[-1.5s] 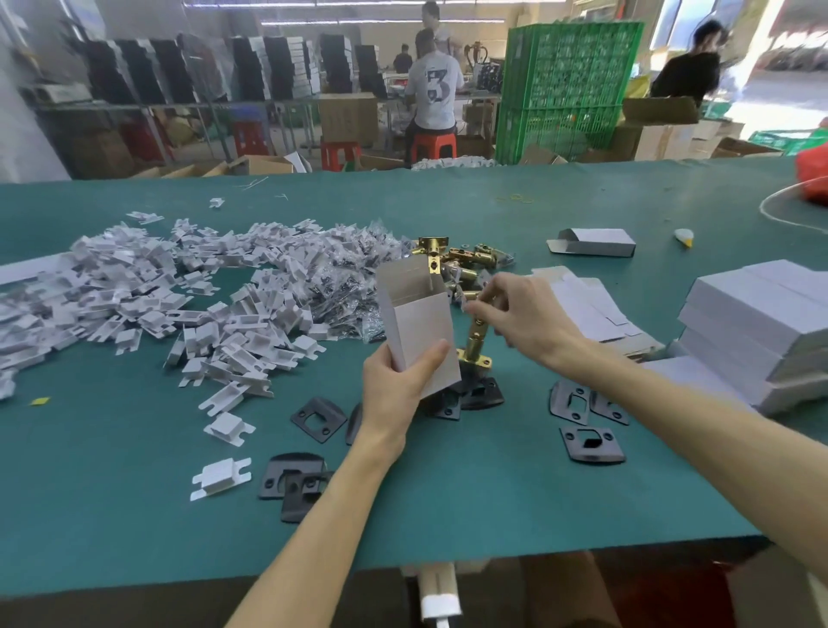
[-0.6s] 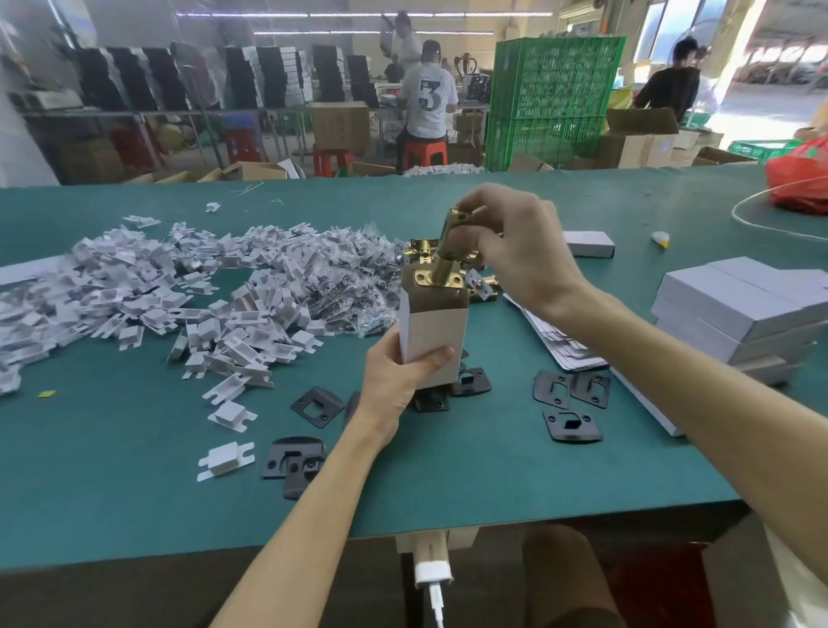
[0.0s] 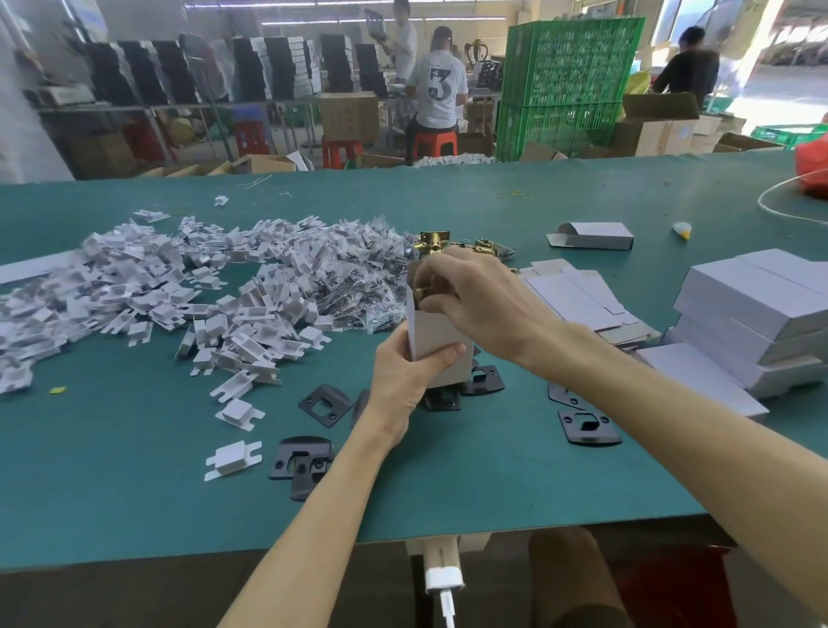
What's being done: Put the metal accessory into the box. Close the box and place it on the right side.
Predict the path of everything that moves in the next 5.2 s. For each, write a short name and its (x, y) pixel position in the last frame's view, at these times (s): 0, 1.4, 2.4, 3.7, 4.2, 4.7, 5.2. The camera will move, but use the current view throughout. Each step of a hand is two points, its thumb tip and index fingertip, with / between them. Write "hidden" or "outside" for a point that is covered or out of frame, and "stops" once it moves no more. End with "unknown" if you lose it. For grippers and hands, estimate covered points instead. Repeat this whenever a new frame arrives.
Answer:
white cardboard box: (440, 342) (441, 347) (452, 373) (436, 331) (443, 335) stops
left hand: (462, 348)/(443, 326) (437, 326)/(423, 287) (435, 330)/(443, 319) (385, 313)/(393, 317) (407, 325)/(409, 314) (402, 323)/(412, 312) (400, 319)/(403, 293)
right hand: (425, 299)/(425, 287) (453, 330)/(473, 291) (461, 331)/(454, 323) (478, 322)/(474, 312) (470, 328)/(485, 301) stops

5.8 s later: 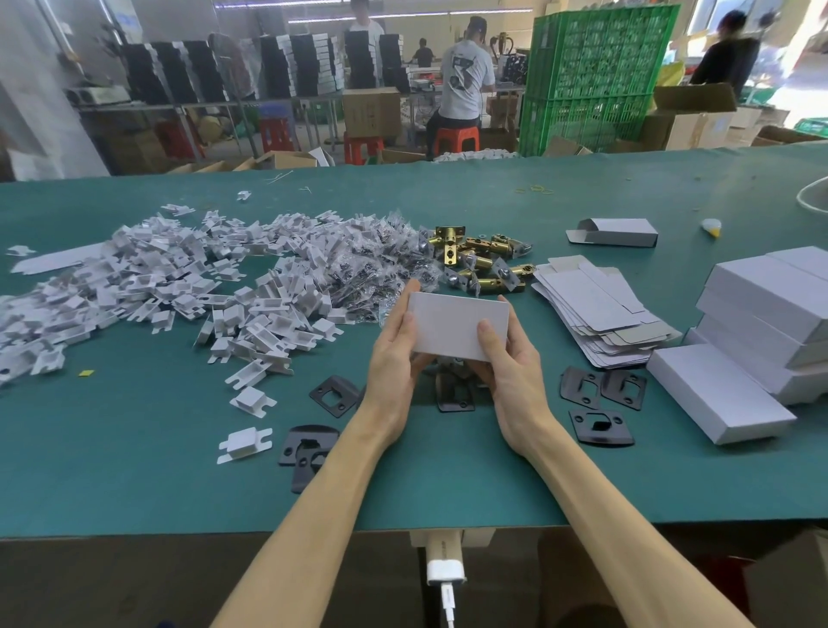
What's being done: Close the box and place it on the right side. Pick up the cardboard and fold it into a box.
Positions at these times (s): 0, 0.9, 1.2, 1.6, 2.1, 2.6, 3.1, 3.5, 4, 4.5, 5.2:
white cardboard box: (458, 326) (453, 330) (466, 355) (547, 331) (693, 359) (693, 358) (721, 363) stops
white folding cardboard box blank: (595, 297) (595, 297) (595, 297) (595, 297) (595, 297) (595, 297) (595, 297) (592, 292) (491, 293) (405, 341) (410, 325)
left hand: (413, 314)/(417, 285) (417, 327)/(410, 305) (448, 338)/(446, 315) (440, 327)/(461, 328) (446, 337)/(469, 341) (447, 337)/(470, 345) (439, 334)/(461, 345) (423, 326)/(448, 337) (400, 310)/(415, 314) (391, 309)/(416, 308) (400, 297)/(430, 291)
right hand: (479, 321)/(489, 301) (436, 346)/(500, 297) (466, 388)/(470, 313) (538, 350)/(558, 295) (684, 377)/(709, 340) (687, 381)/(714, 339) (602, 345)/(602, 317) (605, 320)/(611, 327) (559, 309)/(544, 311) (474, 373)/(463, 366) (448, 374)/(454, 352)

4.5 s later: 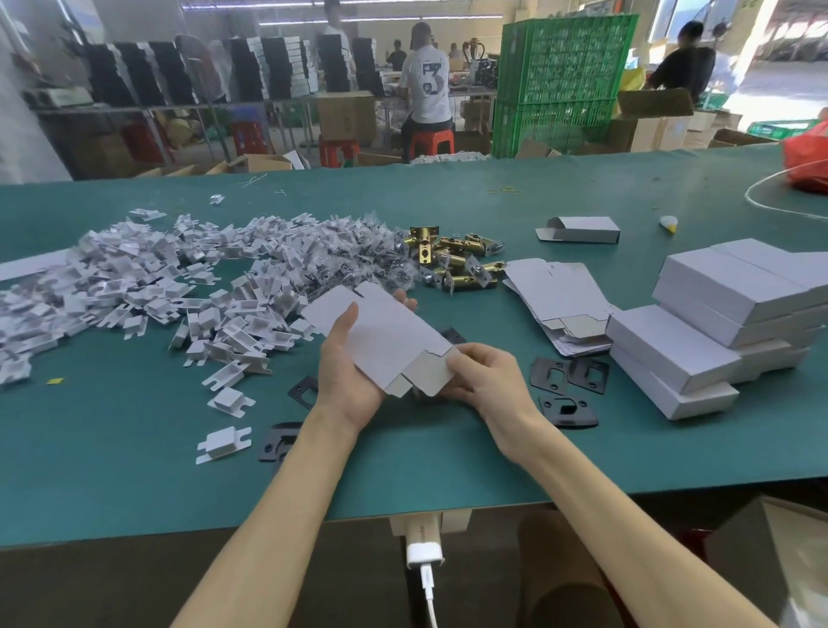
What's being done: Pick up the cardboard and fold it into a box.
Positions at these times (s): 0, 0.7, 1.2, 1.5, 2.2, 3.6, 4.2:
white folding cardboard box blank: (382, 337) (386, 321) (393, 316) (390, 315) (405, 331) (446, 365) (439, 379)
left hand: (367, 306)/(392, 305) (374, 293)/(405, 287) (396, 303)/(424, 293) (389, 305)/(412, 298) (396, 317)/(400, 311) (431, 331)/(425, 312) (427, 335)/(429, 310)
right hand: (448, 365)/(437, 359) (423, 366)/(428, 346) (435, 354)/(429, 347) (432, 352)/(426, 349) (436, 323)/(456, 368) (463, 332)/(465, 313) (451, 338)/(448, 329)

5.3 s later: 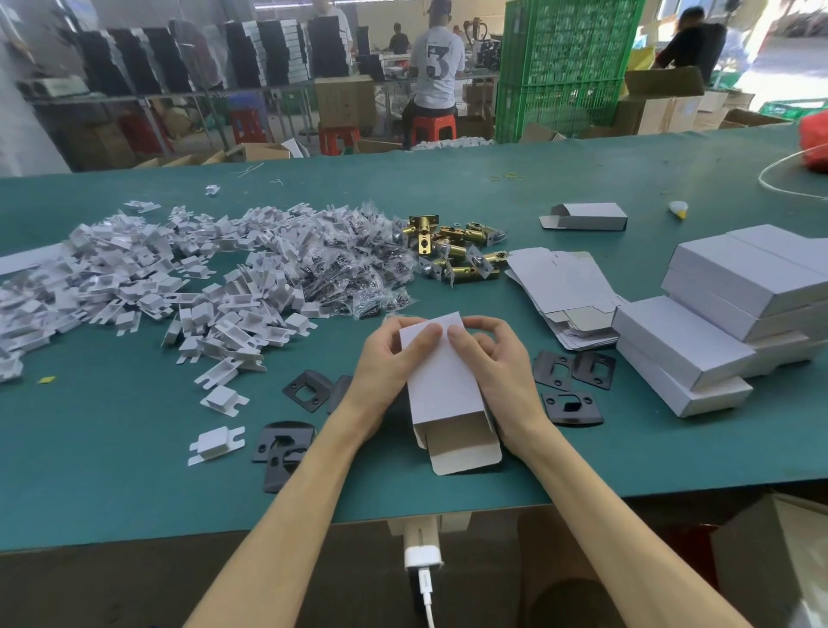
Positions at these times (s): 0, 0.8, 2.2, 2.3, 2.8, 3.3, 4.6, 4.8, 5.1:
white folding cardboard box blank: (445, 386) (408, 304) (431, 315) (429, 313) (452, 327) (445, 331) (461, 325) stops
left hand: (440, 325)/(429, 329) (358, 295)/(361, 275) (370, 316)/(385, 305) (366, 315)/(378, 303) (387, 315)/(393, 297) (381, 308)/(378, 308) (393, 326)/(396, 296) (404, 336)/(396, 296) (436, 344)/(400, 293)
right hand: (450, 328)/(461, 325) (482, 310)/(444, 355) (486, 327)/(462, 315) (479, 333)/(457, 320) (468, 324)/(464, 324) (464, 327)/(456, 330) (468, 325)/(465, 324) (466, 323)/(468, 325) (472, 318)/(477, 324)

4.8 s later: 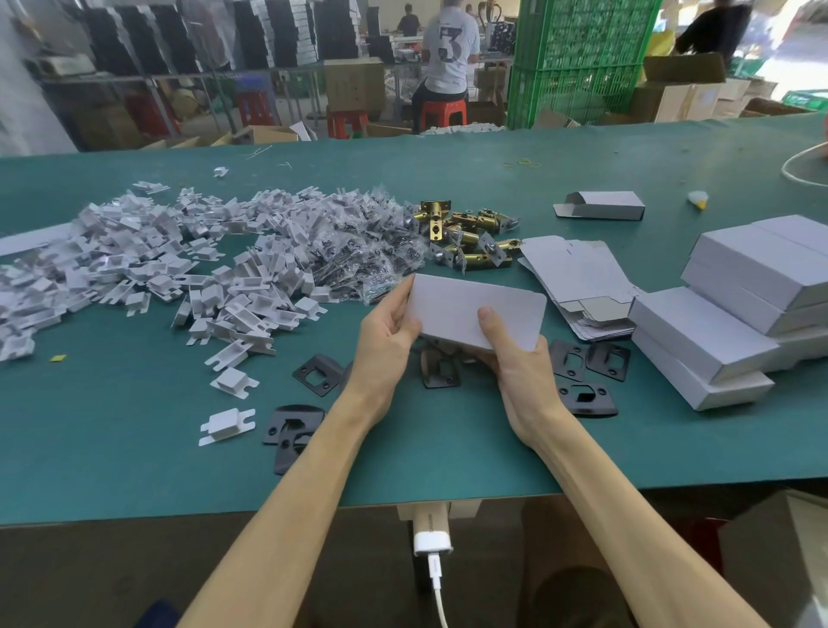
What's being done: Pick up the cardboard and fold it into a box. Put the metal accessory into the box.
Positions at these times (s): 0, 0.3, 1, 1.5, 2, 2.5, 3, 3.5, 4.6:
white folding cardboard box blank: (476, 312) (473, 313) (442, 298) (397, 283) (385, 284) (386, 277) (410, 289) (468, 333) (471, 339)
brass door latch: (505, 247) (505, 247) (505, 247) (505, 247) (500, 245) (479, 265) (494, 274) (536, 209) hidden
left hand: (416, 322)/(408, 281) (449, 331)/(412, 279) (453, 320)/(424, 287) (410, 295)/(397, 297) (397, 292)/(381, 294) (402, 295)/(380, 292) (423, 299)/(399, 286) (473, 349)/(469, 314) (475, 356)/(475, 326)
right hand: (480, 310)/(482, 312) (486, 305)/(491, 311) (492, 296)/(483, 271) (476, 306)/(477, 296) (487, 285)/(478, 243) (455, 282)/(472, 275) (490, 275)/(497, 269) (530, 178)/(550, 184) (444, 282)/(450, 296)

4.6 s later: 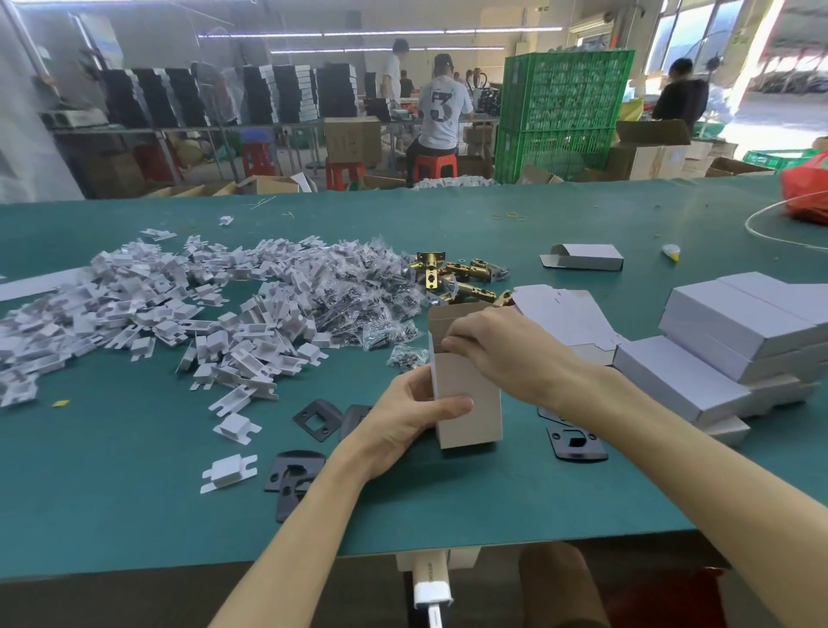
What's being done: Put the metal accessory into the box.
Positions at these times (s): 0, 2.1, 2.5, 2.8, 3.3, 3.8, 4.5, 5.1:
white folding cardboard box blank: (467, 386) (404, 341) (410, 343) (415, 345) (423, 349) (437, 358) (416, 346) (383, 341)
small white plastic insert: hidden hidden (281, 337) (311, 334) (408, 276) (433, 305) hidden hidden
left hand: (471, 403)/(471, 373) (415, 364)/(411, 343) unknown
right hand: (442, 333)/(448, 345) (290, 387)/(266, 368) (296, 355)/(291, 366) (328, 340)/(330, 352) (411, 256)/(409, 262) (438, 289)/(433, 291) (461, 294)/(453, 295) (446, 400)/(460, 382)

